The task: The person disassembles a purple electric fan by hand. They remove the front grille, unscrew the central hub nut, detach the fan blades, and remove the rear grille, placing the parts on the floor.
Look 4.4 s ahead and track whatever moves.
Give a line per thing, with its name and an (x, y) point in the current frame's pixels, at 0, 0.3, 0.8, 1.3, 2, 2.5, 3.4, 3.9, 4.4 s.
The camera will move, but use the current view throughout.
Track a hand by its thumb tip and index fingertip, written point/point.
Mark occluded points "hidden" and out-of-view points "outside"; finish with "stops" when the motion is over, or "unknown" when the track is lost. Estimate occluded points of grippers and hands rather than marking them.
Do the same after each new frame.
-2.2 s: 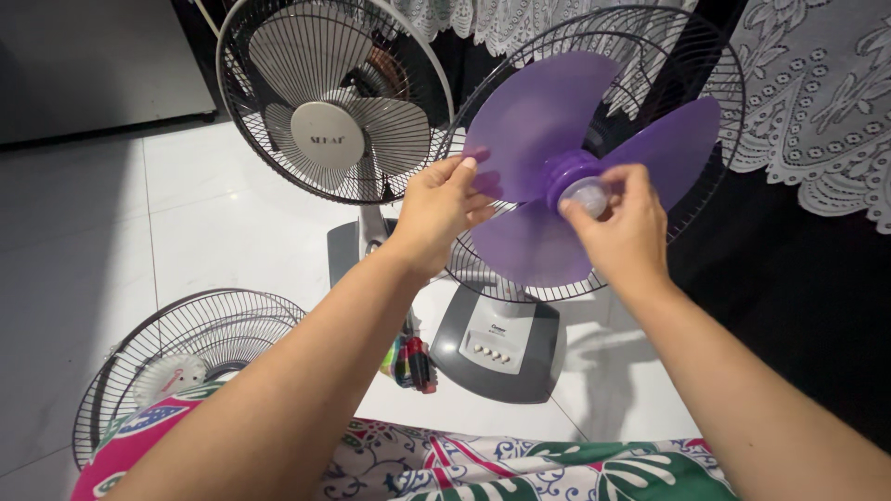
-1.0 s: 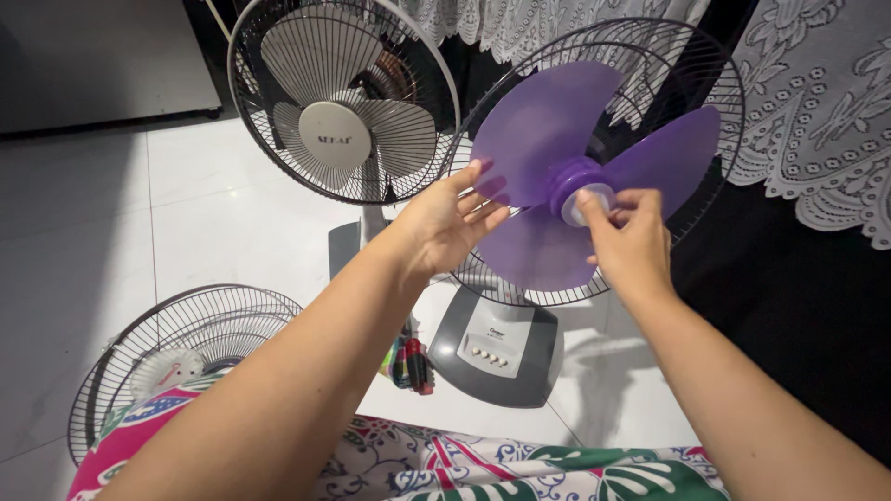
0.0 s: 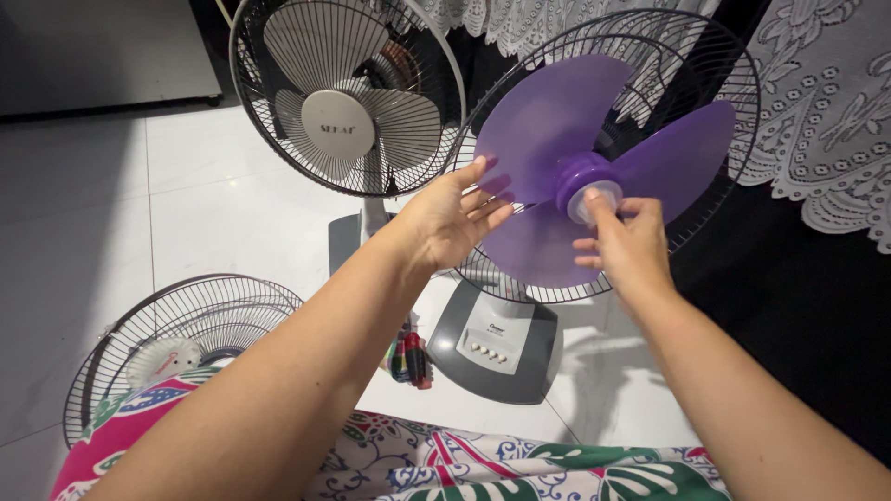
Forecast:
translucent white blade cap nut: (594, 202) (594, 199) (629, 197) (615, 176) (353, 278) (262, 317) (217, 419) (221, 404) (221, 404)
left hand: (479, 159)/(498, 159) (477, 158)/(497, 160) (477, 157)/(496, 158) (495, 173)/(500, 186) (293, 229)/(305, 235) (214, 318)/(227, 314) (176, 350)/(172, 358) (202, 277)/(200, 290) (244, 161)/(254, 173)
right hand: (586, 195)/(618, 197) (578, 200)/(618, 184) (648, 186)/(615, 192) (643, 176)/(591, 166) (384, 242)/(354, 275) (289, 286)/(282, 310) (251, 376)/(253, 386) (258, 317)/(244, 340) (340, 219)/(315, 243)

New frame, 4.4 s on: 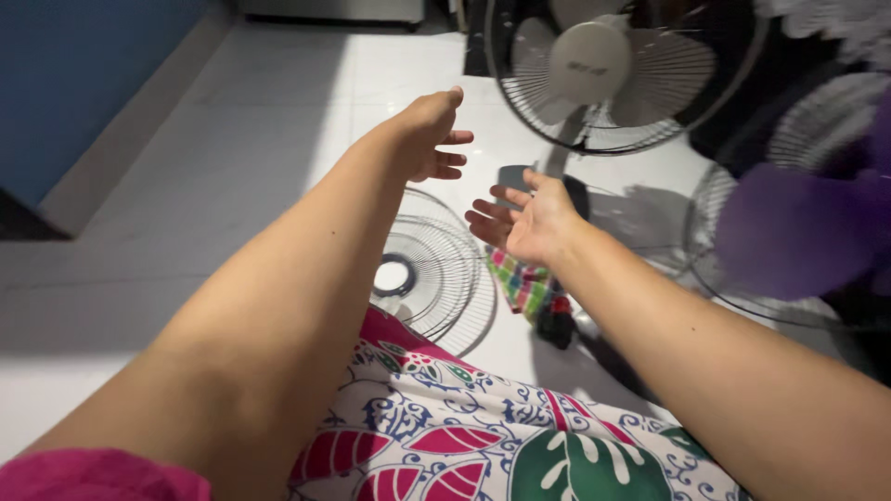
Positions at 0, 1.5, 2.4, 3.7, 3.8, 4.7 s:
purple three-blade fan propeller: (842, 216) (868, 212) (847, 186) (849, 189) (858, 185) outside
left hand: (458, 93)/(456, 109) outside (702, 110)/(709, 72) (695, 132)/(712, 93) (703, 136)/(716, 94) (749, 149)/(752, 103)
right hand: (527, 174)/(492, 192) outside outside outside outside outside

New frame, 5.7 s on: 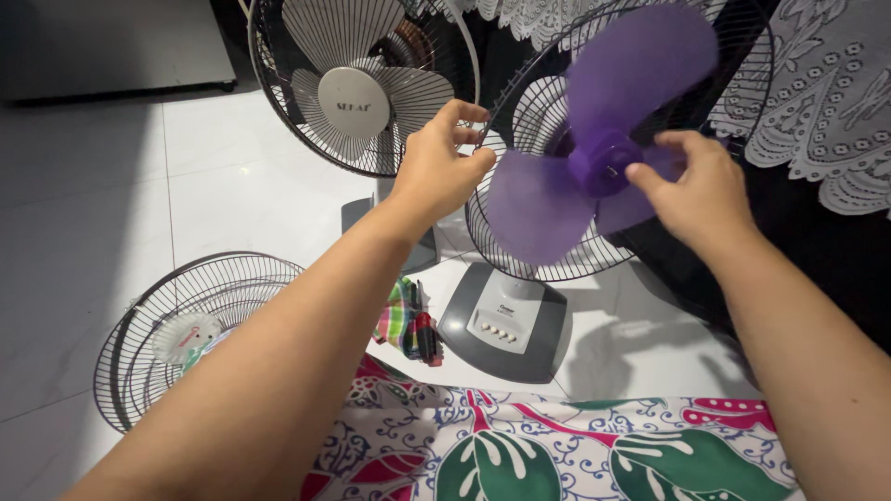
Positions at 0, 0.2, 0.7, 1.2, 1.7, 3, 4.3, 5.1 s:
purple three-blade fan propeller: (606, 163) (609, 160) (617, 161) (618, 165) (614, 162) (615, 164) (600, 174) (611, 184)
left hand: (486, 156)/(481, 118) (487, 156)/(478, 117) (494, 158)/(485, 118) (489, 160)/(484, 120) (490, 144)/(486, 107) (544, 19)/(545, 12) (519, 209)/(490, 121) (597, 175)/(607, 136)
right hand: (631, 175)/(667, 140) (595, 193)/(643, 132) (588, 180)/(658, 143) (586, 191)/(660, 137) (576, 179)/(654, 145) (566, 188)/(659, 147) (614, 198)/(630, 178) (622, 207)/(612, 201)

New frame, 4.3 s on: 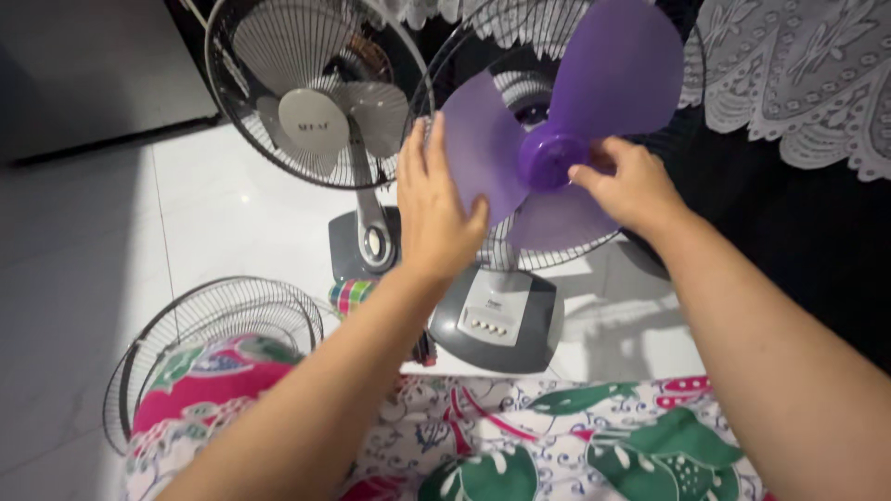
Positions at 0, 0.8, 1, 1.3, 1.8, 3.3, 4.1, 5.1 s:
purple three-blade fan propeller: (553, 157) (584, 161) (590, 151) (597, 146) (575, 168) (19, 297) outside (43, 411)
left hand: (477, 200)/(433, 121) (552, 159)/(558, 120) (555, 141)/(558, 114) (569, 158)/(554, 115) (563, 170)/(547, 150) (171, 235)/(165, 228) (135, 333)/(111, 342) (154, 346)/(137, 345)
right hand: (572, 178)/(588, 157) (586, 186)/(577, 181) (603, 193)/(574, 179) (592, 170)/(583, 164) (595, 199)/(570, 176) (310, 232)/(300, 230) (249, 338)/(247, 338) (286, 357)/(302, 366)

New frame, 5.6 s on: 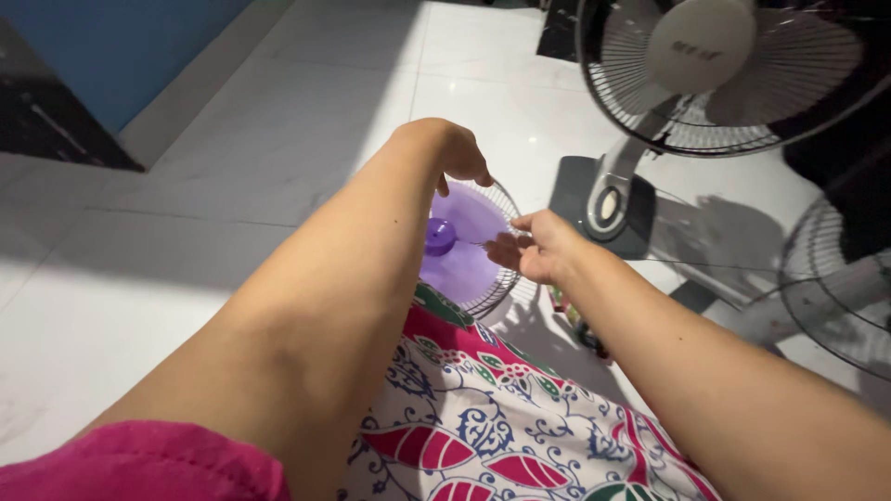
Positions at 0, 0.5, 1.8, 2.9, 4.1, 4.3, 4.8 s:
left hand: (484, 187)/(468, 174) (725, 87)/(717, 74) (882, 142)/outside outside outside outside outside
right hand: (515, 223)/(502, 235) (713, 149)/(694, 131) outside outside outside outside outside

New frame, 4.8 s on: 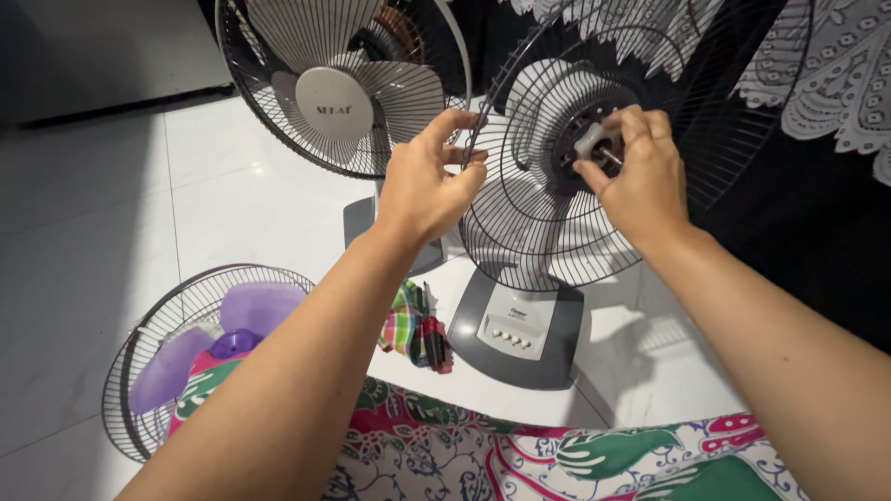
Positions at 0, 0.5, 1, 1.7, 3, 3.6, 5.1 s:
right hand: (578, 167)/(612, 127) (590, 174)/(600, 133) (587, 160)/(619, 121) (591, 172)/(617, 130) (594, 139)/(640, 123) stops

